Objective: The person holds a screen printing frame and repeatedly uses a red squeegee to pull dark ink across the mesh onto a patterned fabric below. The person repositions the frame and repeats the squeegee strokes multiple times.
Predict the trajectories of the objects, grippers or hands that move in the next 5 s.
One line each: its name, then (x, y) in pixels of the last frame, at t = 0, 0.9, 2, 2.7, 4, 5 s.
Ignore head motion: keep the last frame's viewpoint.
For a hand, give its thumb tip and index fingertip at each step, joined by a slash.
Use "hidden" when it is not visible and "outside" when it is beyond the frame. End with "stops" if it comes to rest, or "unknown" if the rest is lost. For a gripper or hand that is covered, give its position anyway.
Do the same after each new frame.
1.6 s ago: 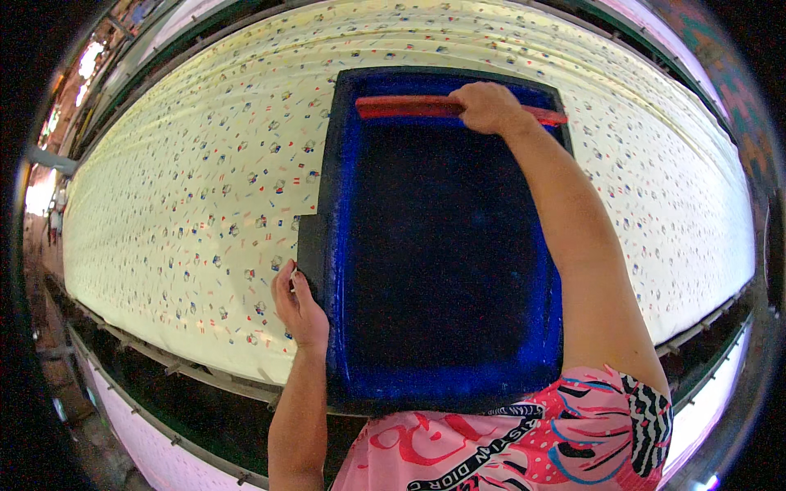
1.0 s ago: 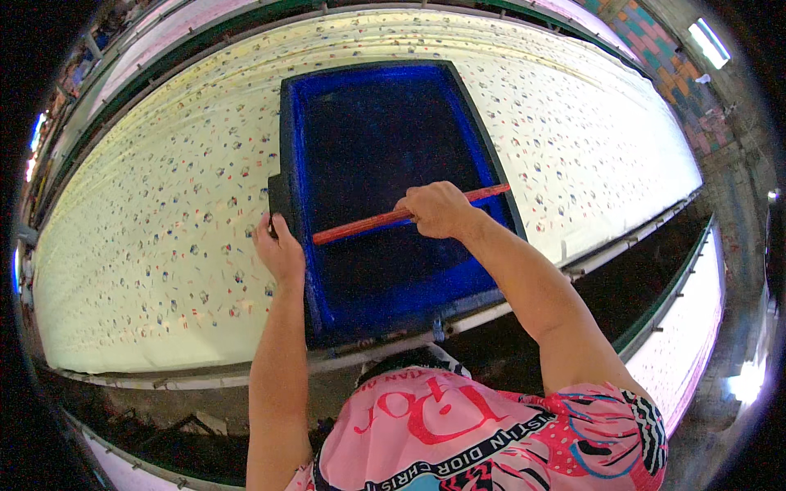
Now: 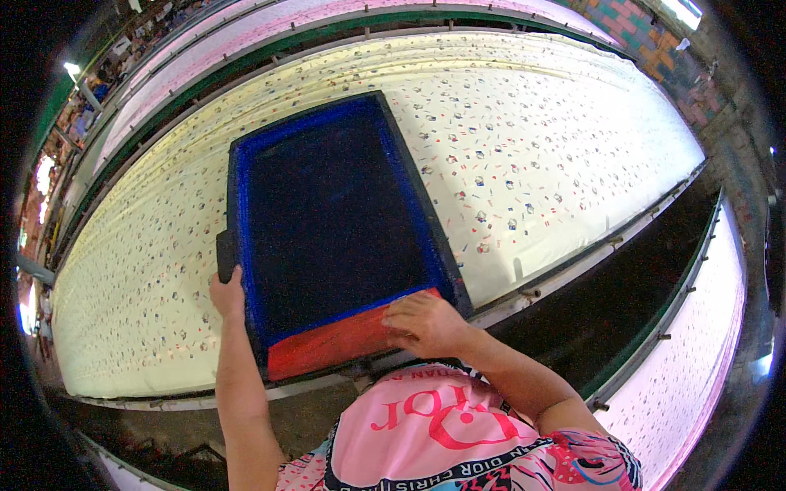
blue-inked screen printing frame: (334, 227) (333, 220) (522, 151) (568, 146) (557, 156) (541, 154)
red squeegee: (359, 335) (364, 342) (560, 245) (605, 225) (598, 223) (510, 89)
left hand: (237, 268)/(226, 274) (236, 277)/(228, 279) (424, 186)/(413, 185) (503, 176)/(493, 175) (509, 167)/(483, 172) (494, 187)/(481, 191)
right hand: (394, 343)/(384, 321) (454, 235)/(452, 219) (587, 163)/(578, 155) (623, 165)/(615, 157) (606, 223)/(593, 214) (517, 91)/(504, 88)

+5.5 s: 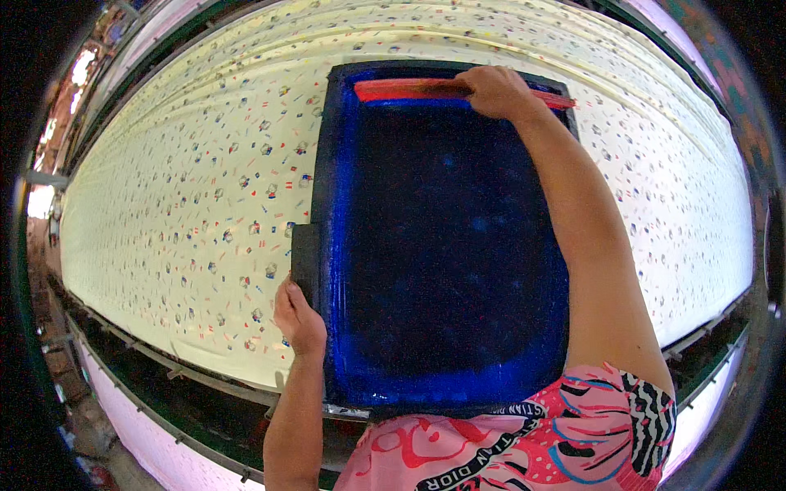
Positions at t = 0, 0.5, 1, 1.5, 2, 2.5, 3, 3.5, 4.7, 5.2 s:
blue-inked screen printing frame: (445, 231) (448, 245) (455, 257) (451, 235) (468, 247) (467, 249) (507, 247) (639, 247) (684, 250) (666, 247)
red squeegee: (467, 91) (471, 241) (461, 377) (457, 399) (444, 382) (452, 396) (474, 394) (612, 359) (671, 340) (677, 335)
left hand: (290, 283)/(292, 273) (295, 261)/(294, 253) (334, 254)/(304, 239) (316, 249)/(295, 241) (299, 251)/(282, 246) (308, 266)/(295, 262) (305, 256)/(299, 250) (500, 237)/(480, 226) (630, 262)/(616, 254) (631, 260)/(617, 255)
right hand: (475, 95)/(458, 85) (476, 247)/(465, 239) (463, 384)/(452, 369) (458, 415)/(462, 392) (552, 339)/(572, 305) (579, 312)/(582, 292) (616, 313)/(611, 278) (696, 285)/(689, 261) (701, 294)/(707, 278) (679, 345)/(678, 334)

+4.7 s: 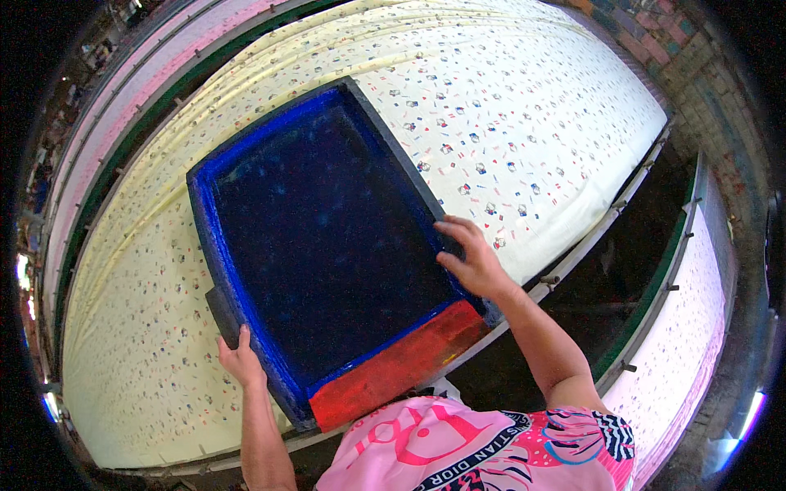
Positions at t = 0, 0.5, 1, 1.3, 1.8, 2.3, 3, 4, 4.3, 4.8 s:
blue-inked screen printing frame: (329, 245) (328, 253) (317, 263) (314, 262) (320, 253) (314, 241) (328, 250) (329, 248) (327, 236) (327, 245)
red squeegee: (400, 366) (389, 363) (394, 367) (370, 339) (303, 202) (274, 137) (303, 184) (393, 357) stops
left hand: (241, 326)/(232, 325) (253, 318)/(244, 321) (239, 316)/(234, 310) (235, 321)/(234, 311) (239, 335)/(235, 324) (240, 345)/(236, 336) (237, 338)/(233, 329) (256, 309)/(233, 311) (252, 310)/(236, 315) (246, 320)/(234, 325)
right hand: (440, 262)/(436, 229) (412, 371)/(386, 361) (407, 368)/(381, 360) (381, 341)/(355, 333) (308, 206)/(295, 202) (281, 139)/(266, 138) (306, 187)/(300, 186) (393, 386)/(379, 355) (427, 368)/(411, 349) (444, 261)/(439, 223)

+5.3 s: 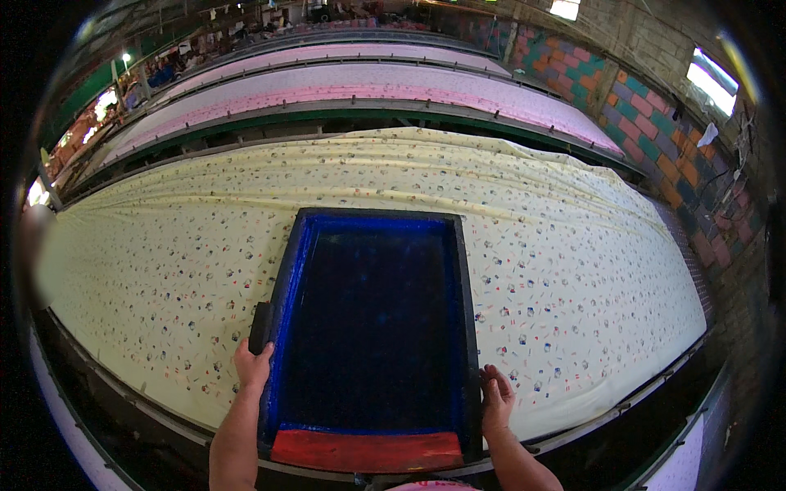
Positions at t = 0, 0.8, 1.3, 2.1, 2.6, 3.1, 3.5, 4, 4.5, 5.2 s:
blue-inked screen printing frame: (372, 334) (462, 327) (572, 318) (609, 313) (583, 319) (592, 320) (594, 325) (592, 320) (585, 312) (578, 314)
red squeegee: (366, 450) (449, 442) (572, 410) (620, 393) (616, 393) (618, 384) (616, 393) (599, 320) (574, 249) (574, 238)
left hand: (270, 346)/(259, 340) (310, 331)/(303, 327) (472, 332)/(459, 329) (545, 339)/(535, 335) (540, 340)/(530, 339) (544, 336)/(527, 333) (540, 331)/(525, 324) (539, 335)/(525, 329) (538, 341)/(523, 337) (533, 347)/(519, 343)
right hand: (490, 380)/(489, 367) (560, 349)/(550, 331) (632, 327)/(618, 321) (659, 330)/(644, 324) (625, 403)/(620, 391) (623, 389)/(614, 382) (619, 397)/(611, 386) (601, 325)/(594, 315) (576, 254)/(569, 246) (577, 241)/(570, 237)

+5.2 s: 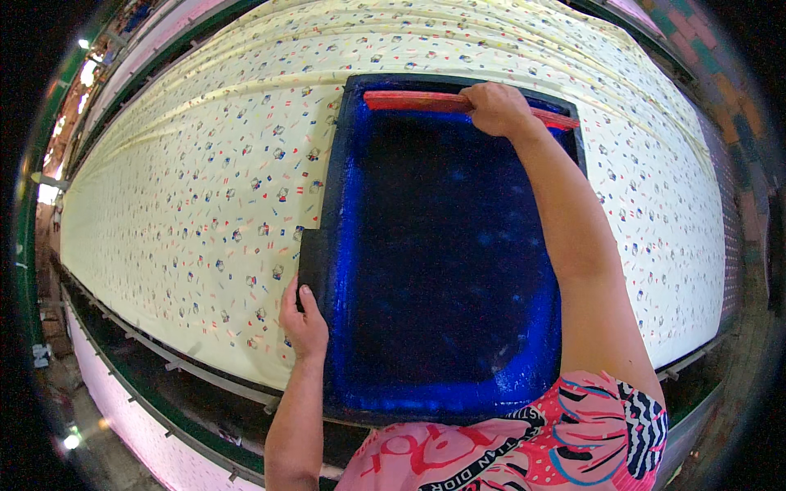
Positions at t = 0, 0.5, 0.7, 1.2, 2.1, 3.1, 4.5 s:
blue-inked screen printing frame: (448, 243) (458, 262) (453, 269) (458, 271) (469, 263) (477, 259) (685, 270)
red squeegee: (472, 104) (469, 227) (467, 292) (451, 390) (439, 394) (445, 409) (664, 362)
left hand: (302, 286)/(296, 273) (307, 270)/(303, 258) (313, 263)/(306, 251) (330, 254)/(305, 238) (309, 260)/(295, 255) (308, 270)/(301, 264) (622, 280)/(616, 269)
right hand: (476, 110)/(465, 103) (472, 233)/(461, 223) (469, 298)/(460, 287) (448, 393)/(440, 380) (541, 377)/(556, 351) (588, 329)/(583, 305) (712, 300)/(708, 286)

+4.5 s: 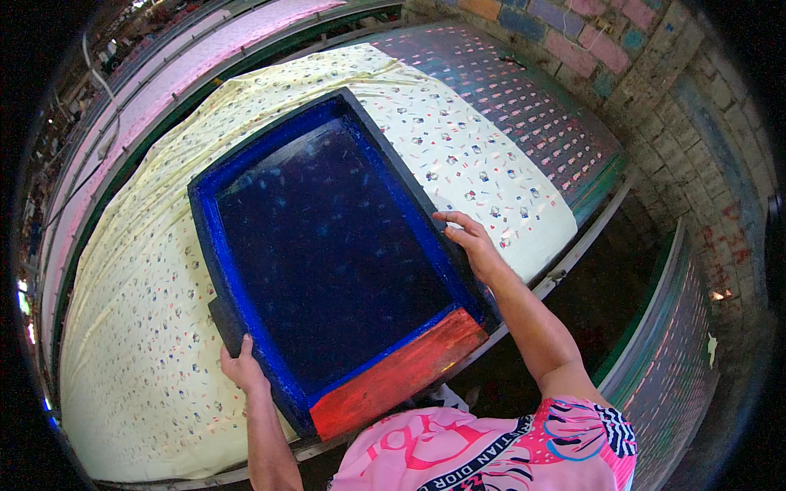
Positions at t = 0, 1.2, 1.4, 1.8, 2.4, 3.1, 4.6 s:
blue-inked screen printing frame: (332, 255) (336, 265) (333, 267) (326, 275) (333, 262) (327, 252) (348, 259)
red squeegee: (402, 374) (403, 353) (410, 362) (392, 346) (310, 203) (292, 152) (413, 360)
left hand: (246, 336)/(236, 332) (267, 320)/(258, 320) (265, 318)/(251, 318) (244, 327)/(244, 315) (243, 347)/(247, 329) (241, 353)/(246, 344) (261, 315)/(250, 321)
right hand: (445, 231)/(433, 218) (427, 358)/(398, 347) (432, 365)/(405, 355) (411, 346)/(379, 336) (320, 204)/(307, 201) (299, 150)/(287, 152) (416, 385)/(404, 359)

